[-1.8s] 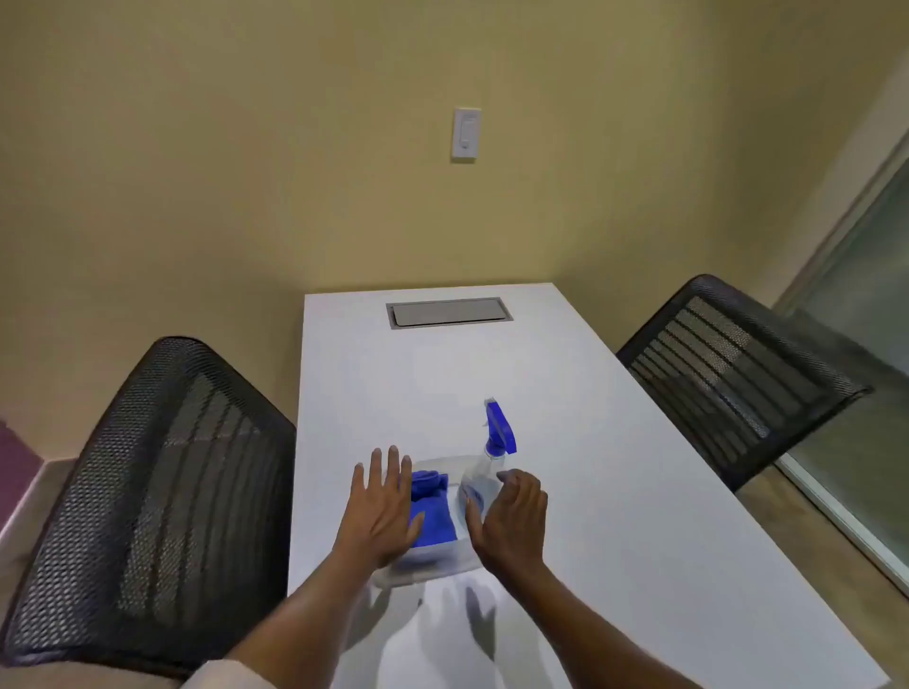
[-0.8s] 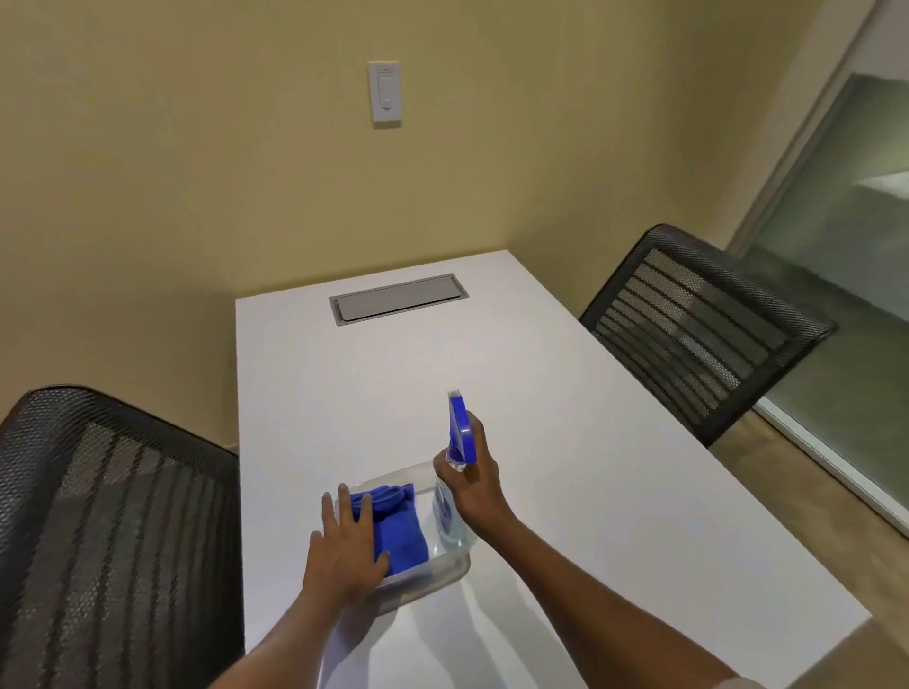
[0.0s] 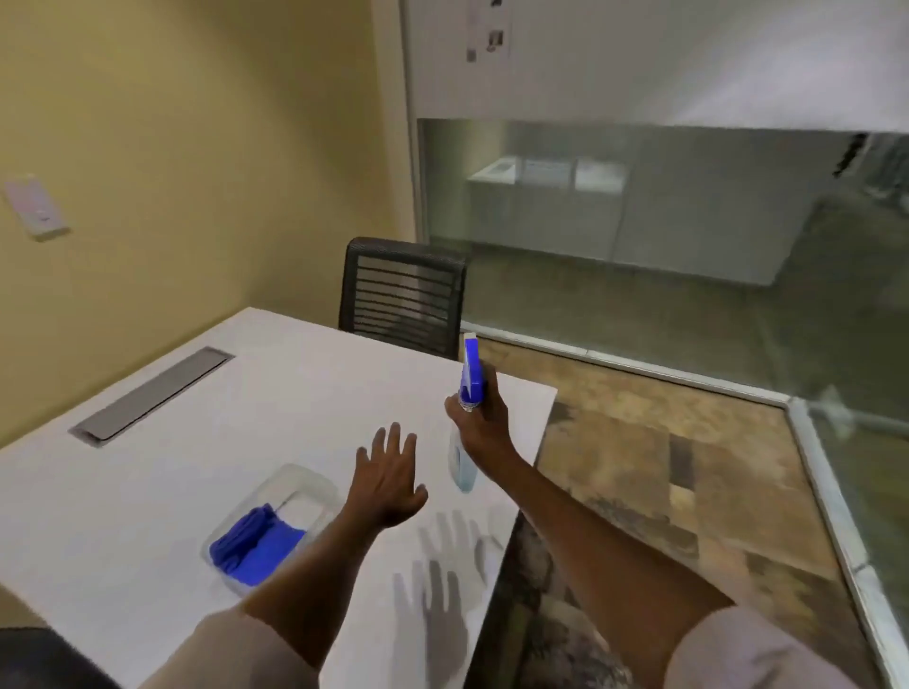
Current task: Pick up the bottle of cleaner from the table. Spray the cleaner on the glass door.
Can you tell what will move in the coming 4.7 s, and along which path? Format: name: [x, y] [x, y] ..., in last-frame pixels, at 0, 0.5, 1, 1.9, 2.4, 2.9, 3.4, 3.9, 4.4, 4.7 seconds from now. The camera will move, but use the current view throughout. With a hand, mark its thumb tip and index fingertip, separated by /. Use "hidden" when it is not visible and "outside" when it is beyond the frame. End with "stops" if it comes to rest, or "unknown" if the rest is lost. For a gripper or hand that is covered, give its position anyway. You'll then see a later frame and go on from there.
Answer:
clear spray bottle with blue trigger: [467, 419] outside hidden hidden hidden hidden hidden hidden hidden hidden
left hand: [424, 484]/[409, 433] [798, 593]/[790, 512] outside unknown
right hand: [443, 397]/[469, 365] outside unknown

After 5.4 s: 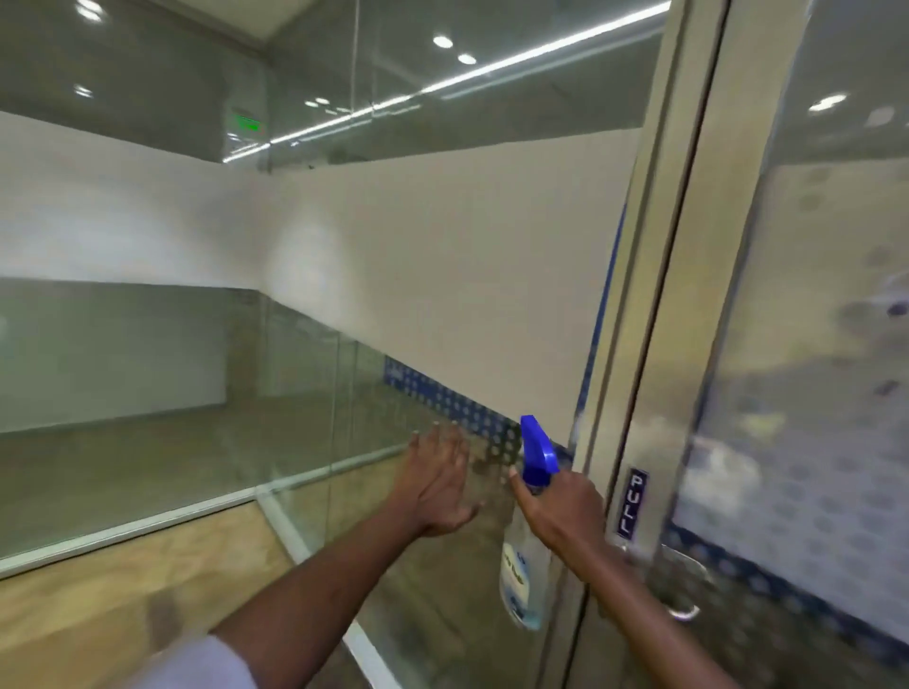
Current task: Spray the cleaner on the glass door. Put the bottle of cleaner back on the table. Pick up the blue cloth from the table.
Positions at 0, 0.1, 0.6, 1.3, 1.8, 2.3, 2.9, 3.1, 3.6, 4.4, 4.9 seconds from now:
clear spray bottle with blue trigger: [530, 528] [461, 528] [24, 605] outside hidden hidden hidden hidden hidden hidden hidden
left hand: [484, 498]/[461, 434] [414, 509]/[393, 445] outside outside unknown
right hand: [508, 469]/[543, 503] [441, 473]/[475, 510] outside/[22, 576] outside unknown

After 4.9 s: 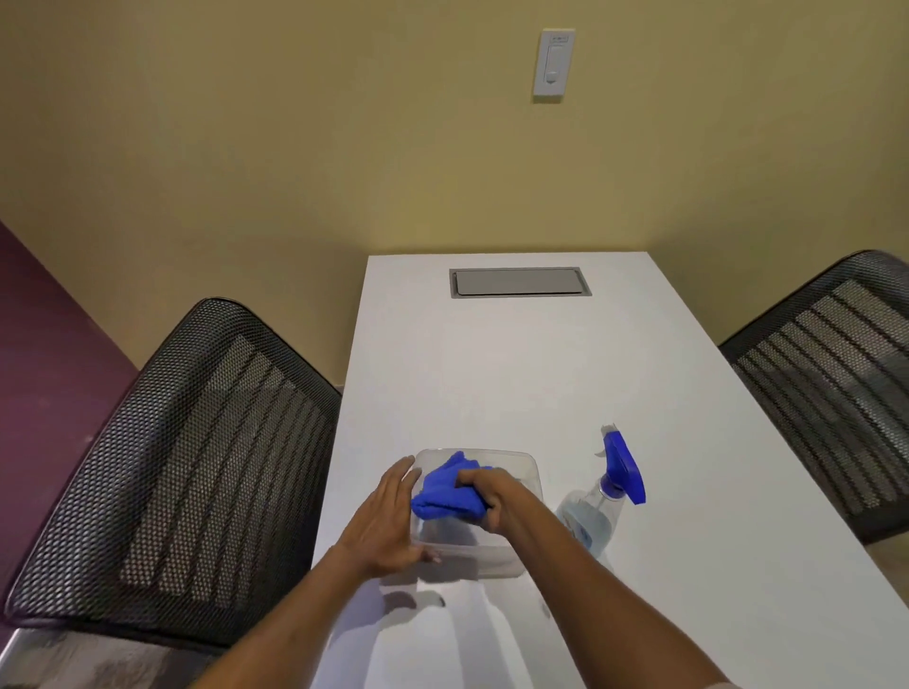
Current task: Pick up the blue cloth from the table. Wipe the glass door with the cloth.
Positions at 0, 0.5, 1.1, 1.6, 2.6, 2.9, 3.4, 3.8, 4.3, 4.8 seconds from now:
blue cloth: [449, 490] [489, 500] outside hidden hidden hidden hidden hidden hidden hidden
left hand: [449, 553]/[417, 465] [465, 487]/[477, 479] outside unknown
right hand: [451, 486]/[455, 478] [534, 446]/[513, 456] outside unknown

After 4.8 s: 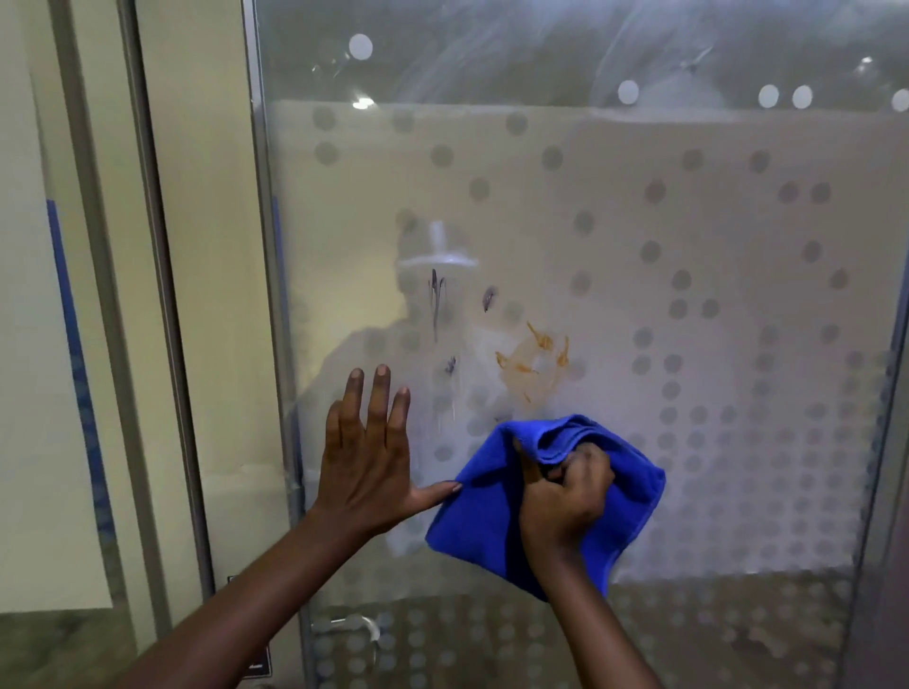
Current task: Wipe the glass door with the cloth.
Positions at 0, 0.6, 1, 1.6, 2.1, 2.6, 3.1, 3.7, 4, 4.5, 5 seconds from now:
blue cloth: [544, 504] [577, 487] [581, 398] [445, 352] [510, 472] [612, 388] [493, 319] [549, 473] [622, 412] [488, 373] [526, 467]
left hand: [457, 473]/[395, 384] [426, 451]/[376, 366] [427, 458]/[378, 371] [417, 459]/[343, 372] [413, 452]/[366, 370] [414, 442]/[368, 366] [419, 446]/[365, 368] [421, 447]/[365, 384] [420, 445]/[367, 381] [417, 447]/[371, 372] [436, 443]/[389, 415]
right hand: [530, 434]/[550, 472] [521, 441]/[558, 410] [523, 351]/[568, 310] [349, 357]/[366, 287] [423, 472]/[437, 409] [541, 350]/[588, 302] [403, 311]/[435, 244] [464, 469]/[486, 408] [548, 375]/[595, 329] [397, 373]/[415, 305] [458, 482]/[453, 418]

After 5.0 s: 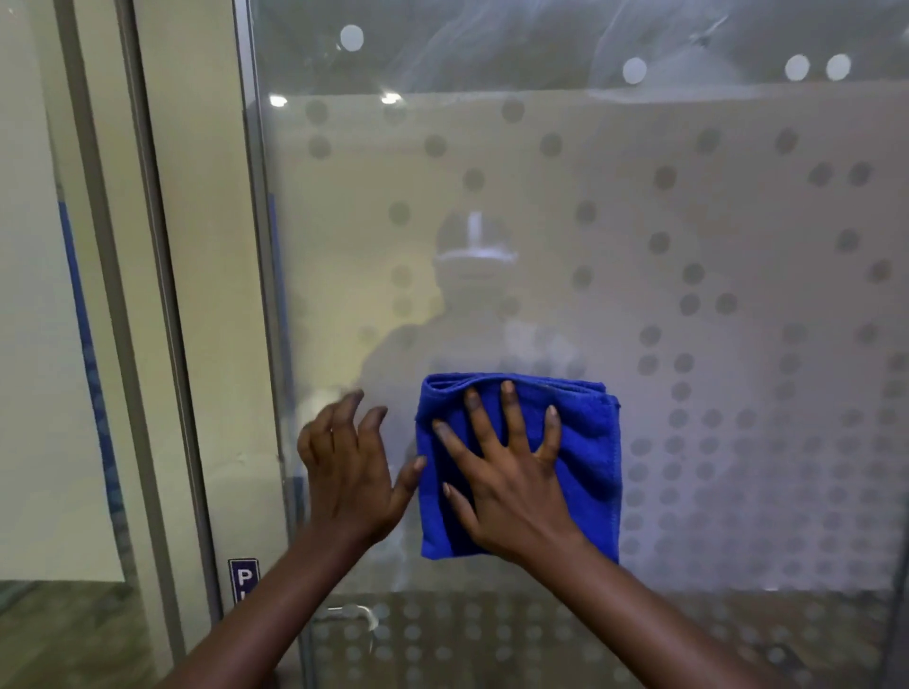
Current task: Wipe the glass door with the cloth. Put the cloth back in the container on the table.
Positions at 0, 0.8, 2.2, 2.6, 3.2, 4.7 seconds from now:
blue cloth: [520, 467] [511, 486] outside hidden hidden hidden
left hand: [422, 440]/[382, 410] [451, 458]/[458, 452] unknown
right hand: [449, 479]/[447, 415] [468, 469]/[473, 411] outside unknown

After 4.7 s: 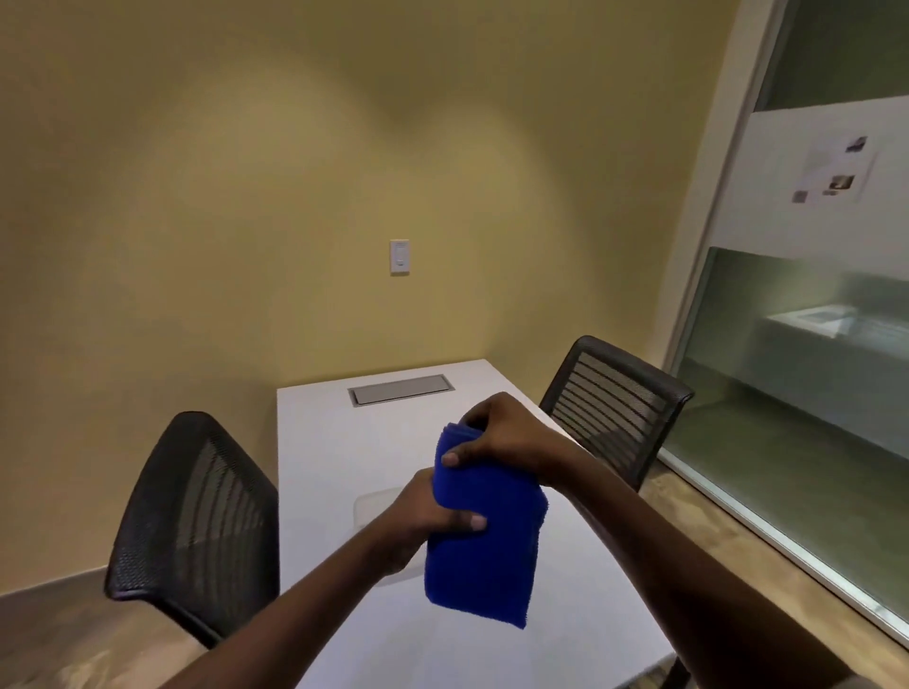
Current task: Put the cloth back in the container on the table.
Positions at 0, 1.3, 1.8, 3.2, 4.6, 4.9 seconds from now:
blue cloth: [486, 526] [396, 449] [385, 491] [383, 529] [393, 514] [393, 514]
left hand: [493, 515]/[492, 468] [388, 423]/[377, 408] [367, 485]/[360, 465] [384, 540]/[372, 521] [408, 529]/[378, 514] [409, 525]/[378, 504]
right hand: [441, 455]/[468, 456] [393, 440]/[392, 419] [381, 476]/[385, 464] [378, 541]/[378, 528] [462, 495]/[488, 485] [469, 493]/[485, 488]

